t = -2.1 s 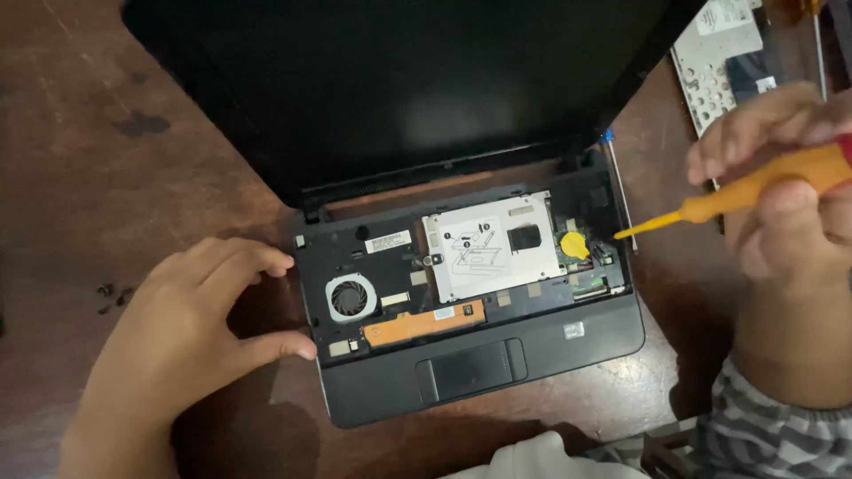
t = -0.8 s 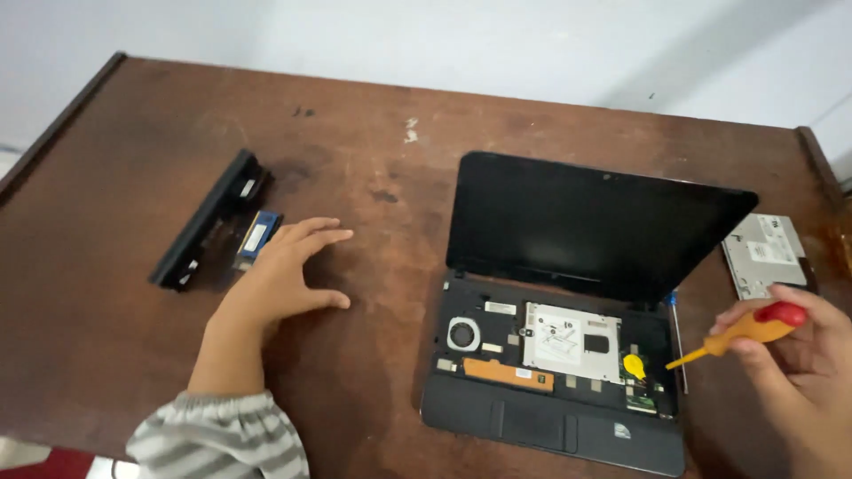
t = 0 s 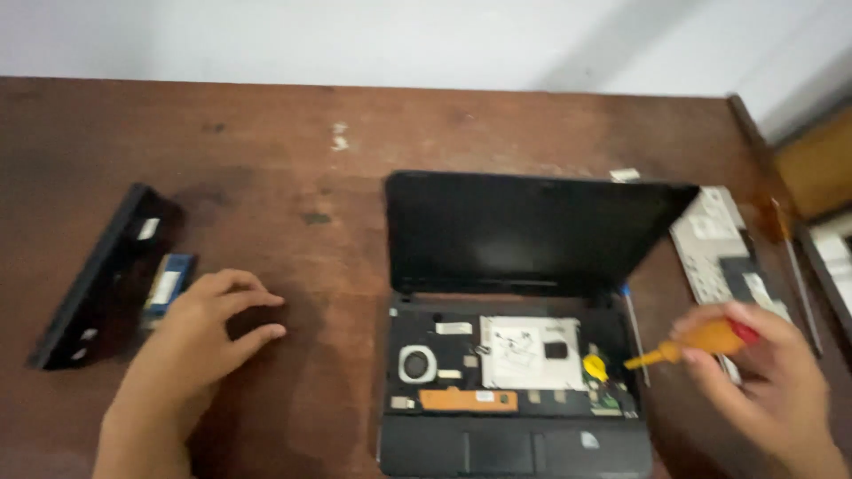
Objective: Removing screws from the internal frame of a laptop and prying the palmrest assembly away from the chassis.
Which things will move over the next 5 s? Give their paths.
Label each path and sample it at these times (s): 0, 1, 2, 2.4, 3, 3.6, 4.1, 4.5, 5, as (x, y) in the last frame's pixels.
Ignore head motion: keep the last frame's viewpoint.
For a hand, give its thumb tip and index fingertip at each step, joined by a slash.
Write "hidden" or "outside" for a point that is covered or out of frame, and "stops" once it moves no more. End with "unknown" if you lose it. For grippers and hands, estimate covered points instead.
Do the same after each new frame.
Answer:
yellow screwdriver with red cap: (692, 343) (743, 315) (689, 325) (684, 327) (687, 331) (689, 325) (667, 337) (646, 334) (656, 322)
left hand: (279, 329)/(279, 306) (481, 357)/(503, 346) (267, 313)/(271, 302) (260, 313)/(259, 309) (254, 311)/(249, 307) (250, 314)/(242, 316) (248, 319)/(241, 319) (295, 318)/(271, 292) (450, 321)/(404, 247)
right hand: (691, 360)/(728, 305) (771, 310)/(831, 274) (683, 328)/(752, 313) (677, 326)/(745, 312) (681, 324)/(739, 309) (681, 316)/(739, 304) (618, 327)/(717, 321) (627, 340)/(654, 319) (657, 316)/(682, 302)

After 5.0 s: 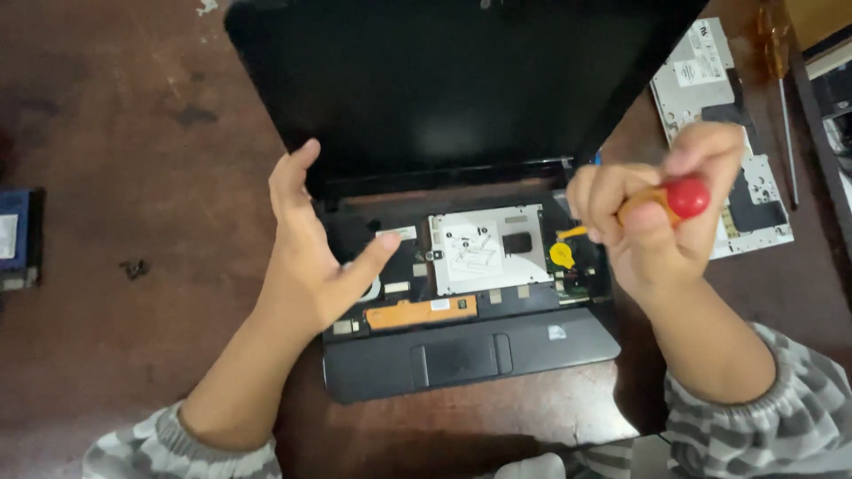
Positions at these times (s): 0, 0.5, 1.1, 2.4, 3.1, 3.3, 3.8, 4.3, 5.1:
yellow screwdriver with red cap: (636, 213) (626, 205) (645, 211) (640, 184) (641, 176) (639, 170) (649, 188) (639, 177) (642, 187)
left hand: (388, 239)/(311, 152) (390, 245)/(319, 156) (387, 244)/(321, 156) (386, 242)/(326, 153) (383, 236)/(326, 155) (383, 239)/(327, 157) (382, 237)/(325, 156) (383, 236)/(326, 155) (346, 232)/(310, 152)
right hand: (638, 204)/(671, 182) (658, 228)/(658, 174) (714, 202)/(664, 192) (700, 175)/(671, 141) (692, 165)/(657, 123) (695, 154)/(668, 110) (657, 179)/(696, 147) (686, 174)/(658, 138) (694, 180)/(654, 162)

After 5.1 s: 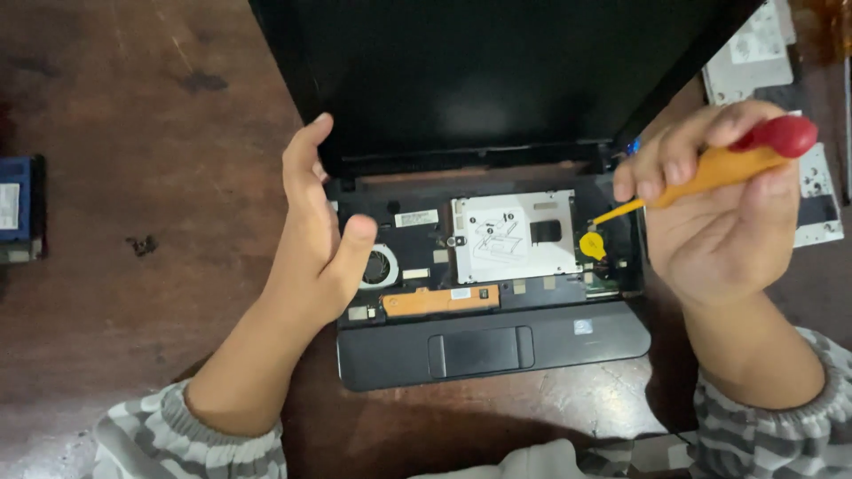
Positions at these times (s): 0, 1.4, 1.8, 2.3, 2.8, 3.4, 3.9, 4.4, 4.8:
left hand: (367, 215)/(328, 126) (257, 225)/(302, 107) (264, 221)/(303, 106) (261, 218)/(303, 103) (263, 219)/(304, 106) (265, 216)/(304, 104) stops
right hand: (765, 170)/(714, 148) (797, 184)/(742, 132) (741, 174)/(760, 130) (758, 159)/(717, 134) (670, 172)/(755, 129) (716, 190)/(720, 134) (755, 174)/(719, 143) (735, 173)/(713, 140) (734, 174)/(706, 142)

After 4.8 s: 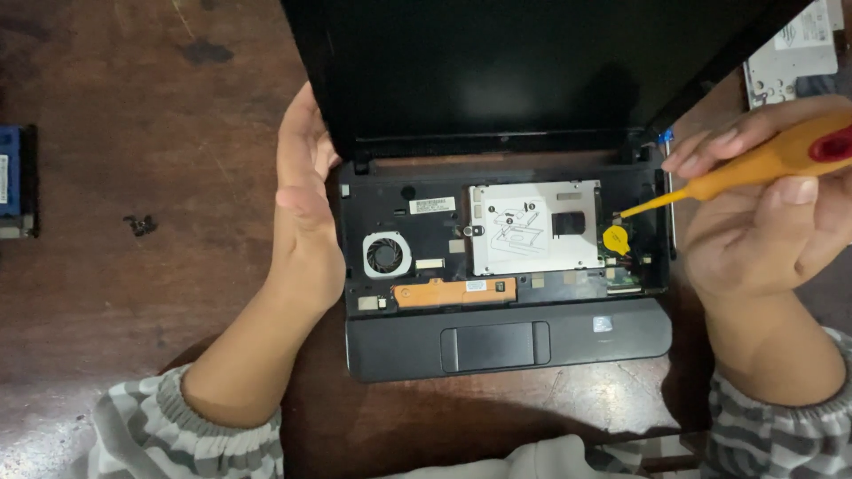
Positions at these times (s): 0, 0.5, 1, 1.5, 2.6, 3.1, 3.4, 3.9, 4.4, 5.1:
yellow screwdriver with red cap: (745, 170) (749, 168) (739, 176) (752, 187) (692, 218) (799, 120) (796, 127) (789, 141) (713, 168) (696, 146)
tiny screw: hidden hidden (615, 217) (617, 215) (497, 271) hidden hidden hidden hidden hidden
left hand: (290, 203)/(322, 80) (293, 200)/(319, 81) (291, 200)/(323, 80) (289, 202)/(319, 80) (496, 283)/(475, 275) (160, 207)/(155, 197) (154, 214)/(141, 202) (140, 232)/(134, 229) (208, 205)/(169, 175) (333, 149)/(302, 97)
right hand: (798, 174)/(762, 137) (795, 171)/(768, 135) (769, 188)/(763, 137) (770, 198)/(749, 160) (757, 221)/(796, 169) (834, 227)/(824, 237) unknown

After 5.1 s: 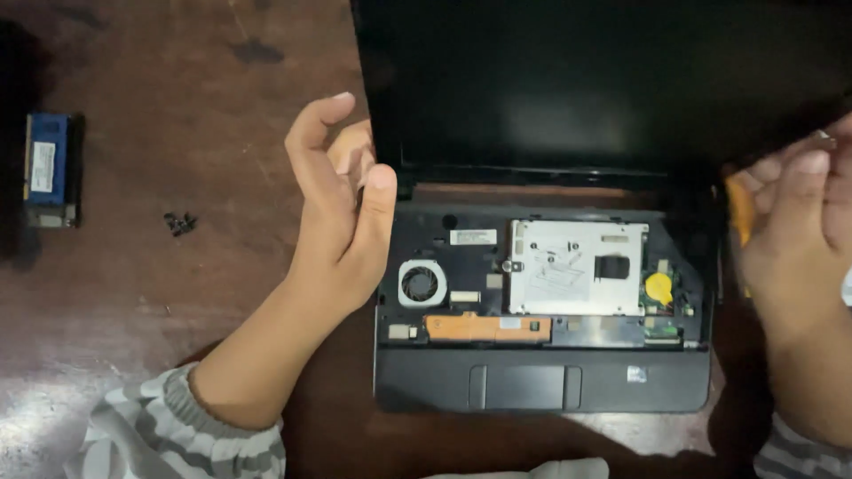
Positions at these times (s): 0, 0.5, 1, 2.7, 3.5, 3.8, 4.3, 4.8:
black partly disassembled laptop: (549, 209) (551, 234) (545, 209) (541, 211) (547, 206) (542, 209) stops
left hand: (386, 171)/(360, 115) (410, 122)/(371, 83) (517, 246)/(499, 194) (545, 386)/(524, 322) (544, 328)/(537, 317) (551, 320)/(538, 312) (550, 313)/(534, 318) (552, 306)/(533, 319)
right hand: (812, 163)/(797, 129) (771, 235)/(770, 231) (650, 259)/(647, 249) (782, 262)/(756, 248) (750, 246)/(738, 224) (697, 234)/(702, 198) (697, 230)/(701, 217) (705, 214)/(707, 212)

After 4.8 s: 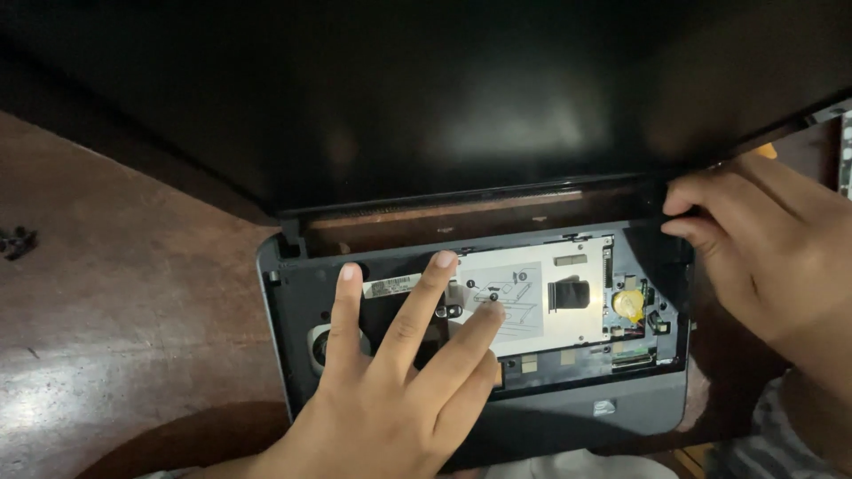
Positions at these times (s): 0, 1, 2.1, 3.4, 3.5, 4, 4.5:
black partly disassembled laptop: (479, 234) (474, 237) (484, 232) (464, 222) stops
left hand: (494, 354)/(474, 371) (487, 353)/(473, 366) outside/(480, 363) (473, 365)/(419, 231) (483, 375)/(424, 229) (464, 365)/(421, 228) (486, 383)/(423, 228)
right hand: (673, 211)/(675, 205) (541, 248)/(577, 236) (543, 224)/(550, 230) (661, 263)/(689, 267) (661, 258)/(705, 276) (663, 256)/(692, 256) (670, 241)/(713, 252)

